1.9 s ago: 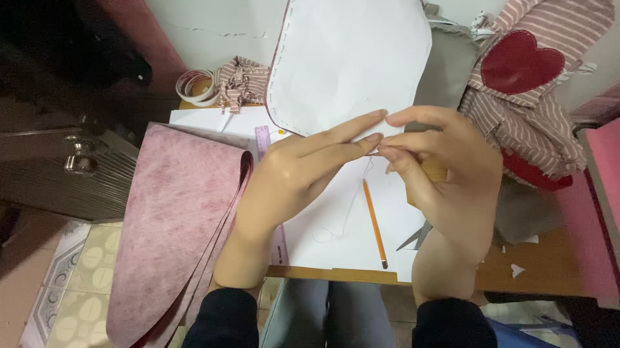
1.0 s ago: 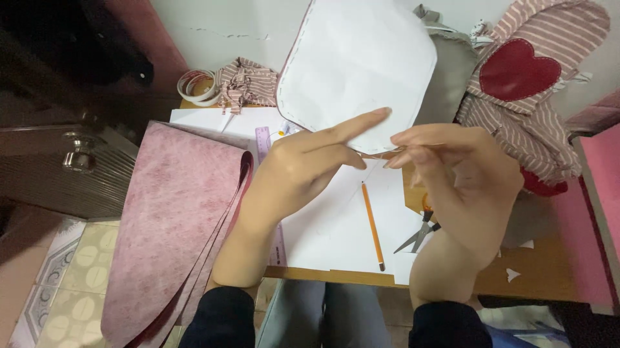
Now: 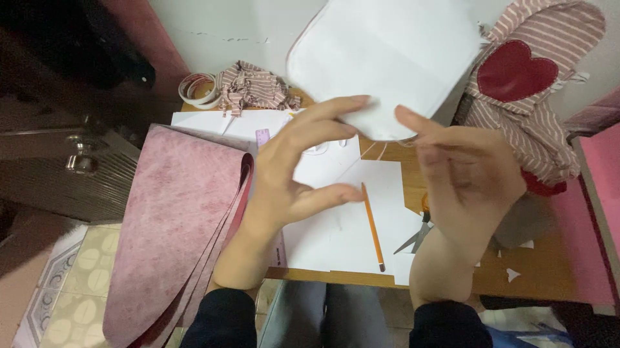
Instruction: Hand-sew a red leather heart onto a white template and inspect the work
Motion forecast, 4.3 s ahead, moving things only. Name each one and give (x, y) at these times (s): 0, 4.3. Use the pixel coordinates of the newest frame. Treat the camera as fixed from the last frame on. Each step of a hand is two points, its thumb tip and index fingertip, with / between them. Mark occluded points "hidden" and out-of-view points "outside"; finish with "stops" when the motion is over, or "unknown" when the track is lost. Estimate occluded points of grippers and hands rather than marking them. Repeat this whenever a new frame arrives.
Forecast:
red leather piece with white paper backing: (384, 58) (261, 81)
sewing needle with white thread: (438, 145) (394, 174)
left hand: (366, 195)/(351, 134) (272, 142)/(284, 142)
right hand: (427, 140)/(428, 137) (395, 165)/(408, 174)

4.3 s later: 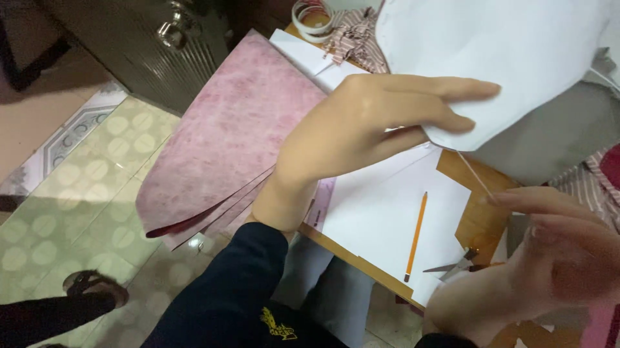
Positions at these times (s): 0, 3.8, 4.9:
red leather piece with white paper backing: (484, 53) outside outside
sewing needle with white thread: (533, 220) (545, 206) (512, 223)
left hand: (437, 123)/(461, 132) (478, 116)/(492, 131) (454, 178)/(505, 202)
right hand: (548, 215)/(546, 227) (548, 221)/(564, 220) (519, 234)/(505, 236)

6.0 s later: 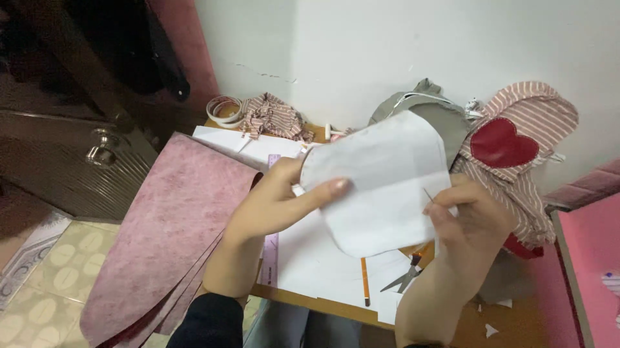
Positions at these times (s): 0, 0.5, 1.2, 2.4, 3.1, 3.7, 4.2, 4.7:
red leather piece with white paper backing: (378, 184) (368, 157) (370, 176) (377, 191) (387, 193) (369, 208) (373, 212) (371, 217)
sewing needle with white thread: (429, 196) (444, 194) (450, 188) (450, 185) (436, 185) (403, 190) stops
left hand: (341, 189)/(334, 159) (324, 163)/(331, 165) (332, 177)/(318, 187) (330, 191)/(334, 176) (343, 198)/(356, 165) (364, 193)/(372, 179) (369, 195)/(373, 185) (369, 199)/(370, 186)
right hand: (433, 203)/(432, 210) (439, 203)/(437, 202) (451, 187)/(448, 189) (457, 190)/(452, 203) (439, 187)/(438, 189) (409, 194)/(407, 196) stops

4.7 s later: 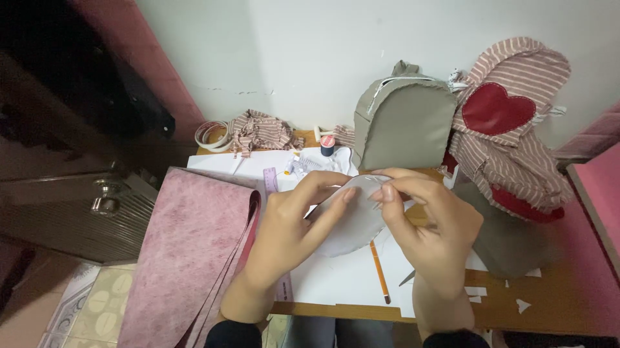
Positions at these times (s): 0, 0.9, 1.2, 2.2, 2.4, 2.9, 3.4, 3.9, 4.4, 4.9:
red leather piece with white paper backing: (353, 217) (350, 214) (352, 213) (356, 221) (356, 222) (346, 208) (343, 196) (345, 188) (343, 179) (363, 169)
sewing needle with white thread: (381, 186) (375, 181) (374, 181) (369, 182) (368, 182) (356, 171) (359, 176) (363, 171) (361, 167) (370, 170)
left hand: (347, 198)/(346, 186) (350, 200)/(348, 187) (347, 198)/(348, 186) (347, 206)/(356, 186) (347, 204)/(356, 185) (340, 191)/(344, 176) (329, 185)/(335, 163) (333, 182)/(340, 161) (331, 176)/(338, 155) (343, 181)/(352, 163)
right hand: (387, 185)/(386, 186) (388, 185)/(388, 185) (384, 188)/(384, 187) (383, 190)/(380, 184) (382, 188)/(379, 182) (366, 187)/(368, 175) (375, 192)/(383, 189) (374, 184)/(378, 182) (374, 184)/(373, 172) (382, 178)/(381, 188)

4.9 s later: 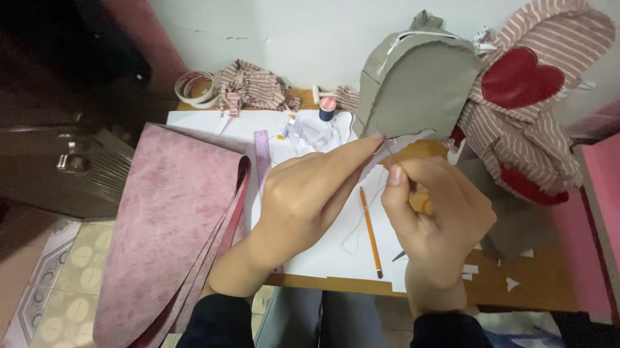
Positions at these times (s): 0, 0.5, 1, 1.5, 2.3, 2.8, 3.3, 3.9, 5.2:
red leather piece with white paper backing: (384, 151) (383, 145) (372, 162) (375, 165) (384, 163) (369, 175) (375, 180) (379, 177) (376, 158)
sewing needle with white thread: (389, 151) (374, 131) (371, 134) (379, 135) (375, 134) (370, 141) (386, 160) (396, 160) (434, 144)
left hand: (358, 164)/(371, 143) (351, 161)/(370, 145) (352, 169)/(369, 152) (350, 171)/(374, 156) (349, 175)/(379, 161) (355, 174)/(369, 158) (348, 180)/(371, 178) (351, 173)/(374, 172) (346, 156)/(362, 157)
right hand: (404, 162)/(400, 173) (426, 157)/(417, 158) (400, 168)/(400, 148) (388, 168)/(392, 157) (397, 158)/(396, 159) (441, 165)/(411, 159) (386, 175)/(389, 179) (391, 166)/(395, 179) (423, 151)/(420, 150)

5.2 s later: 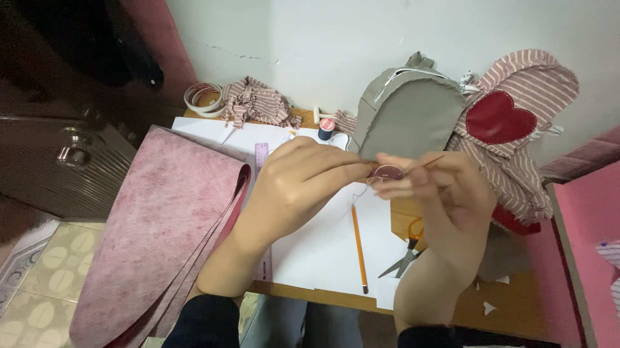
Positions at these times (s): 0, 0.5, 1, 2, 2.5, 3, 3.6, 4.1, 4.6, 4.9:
red leather piece with white paper backing: (376, 172) (371, 167) (365, 160) (417, 134) (457, 110) (501, 121) (419, 142) (374, 113) (367, 84) (358, 79)
sewing needle with white thread: (426, 163) (415, 169) (431, 166) (481, 152) (531, 134) (560, 150) (472, 157) (450, 163) (483, 187) (493, 195)
left hand: (350, 168)/(364, 169) (344, 155)/(363, 154) (349, 162)/(355, 170) (388, 195)/(387, 198) outside outside (391, 178)/(401, 128) (355, 157)/(371, 157) (353, 157)/(369, 161) (349, 151)/(362, 152)
right hand: (417, 169)/(414, 168) (406, 166)/(403, 166) (420, 162)/(413, 161) (482, 153)/(482, 158) (530, 139)/(508, 115) (564, 152)/(528, 124) (462, 151)/(456, 156) (441, 157)/(439, 162) (467, 175)/(433, 170) (473, 187)/(464, 182)

